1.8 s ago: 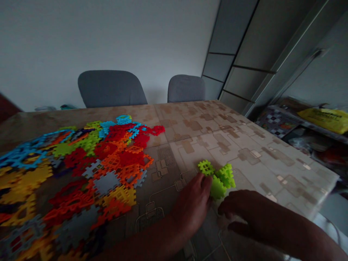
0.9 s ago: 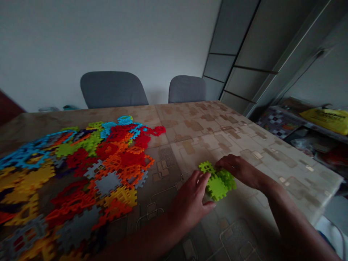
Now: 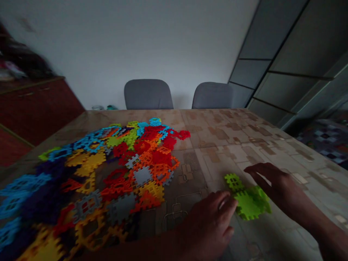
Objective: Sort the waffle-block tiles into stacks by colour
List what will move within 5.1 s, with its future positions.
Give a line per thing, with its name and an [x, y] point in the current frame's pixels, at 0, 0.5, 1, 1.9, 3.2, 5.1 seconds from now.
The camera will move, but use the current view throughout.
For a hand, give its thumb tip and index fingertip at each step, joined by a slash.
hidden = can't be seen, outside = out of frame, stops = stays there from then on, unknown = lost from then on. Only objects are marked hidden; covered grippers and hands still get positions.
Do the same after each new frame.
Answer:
yellow arch-opening tile: hidden hidden [78, 259] outside outside outside
left hand: [232, 228]/[239, 203] outside/[127, 248] [90, 217]/[99, 195] [83, 259]/[101, 219] outside/[109, 246] [98, 148]/[98, 143]
right hand: [253, 174]/[245, 173] [159, 259]/[143, 228] [153, 214]/[138, 208] [122, 243]/[120, 211] [145, 226]/[130, 240] [151, 144]/[153, 138]

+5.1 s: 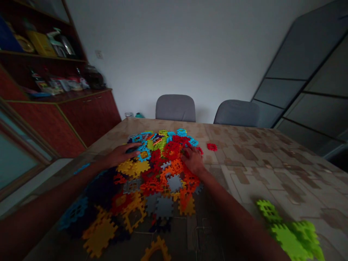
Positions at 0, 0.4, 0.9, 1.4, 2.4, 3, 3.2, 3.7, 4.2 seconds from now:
left hand: [141, 150]/[140, 147] [125, 154]/[128, 148] [115, 168]/[117, 162] outside/[150, 253] outside/[162, 248] outside/[165, 253] outside/[161, 249] [132, 220]/[138, 202] [133, 220]/[141, 204]
right hand: [180, 153]/[181, 149] [186, 168]/[182, 162] [178, 204]/[171, 191] [173, 215]/[167, 202] [176, 219]/[174, 220] [181, 205]/[175, 192] [182, 204]/[175, 193] [182, 205]/[178, 193] [184, 195]/[181, 196]

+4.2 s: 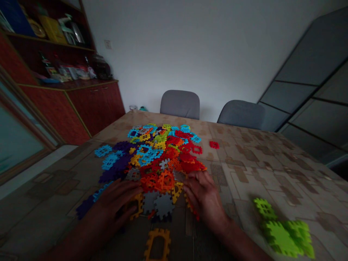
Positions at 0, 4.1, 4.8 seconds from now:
yellow four-pane window tile: hidden [167, 224] [181, 247]
left hand: [136, 204]/[144, 190] [165, 214]/[164, 209] [133, 199]/[137, 192]
right hand: [186, 186]/[182, 186] [178, 240]/[173, 216] outside/[177, 227]

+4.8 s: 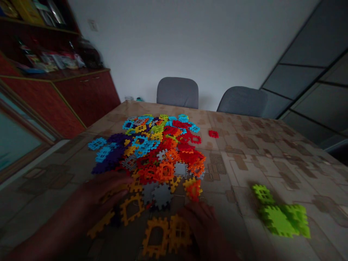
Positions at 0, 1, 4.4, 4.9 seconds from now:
yellow arch-opening tile: [156, 236] [156, 236] [162, 228] [174, 213]
yellow four-pane window tile: [181, 232] [186, 231] [193, 231] [204, 234]
left hand: [128, 191]/[133, 183] [120, 221]/[136, 204] [145, 236]/[171, 207] [163, 221]/[182, 195]
right hand: [187, 246]/[176, 214] [194, 246]/[184, 218] [193, 244]/[191, 219] [205, 246]/[201, 223]

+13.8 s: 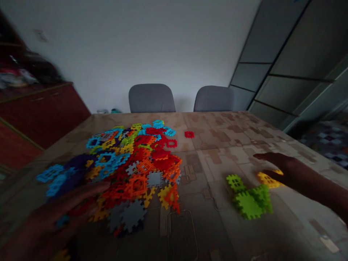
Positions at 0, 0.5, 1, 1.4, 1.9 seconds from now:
right hand: [263, 163]/[253, 158] [163, 210]/[157, 210] [164, 209]/[155, 205] [170, 203]/[158, 196] [171, 206]/[160, 191]

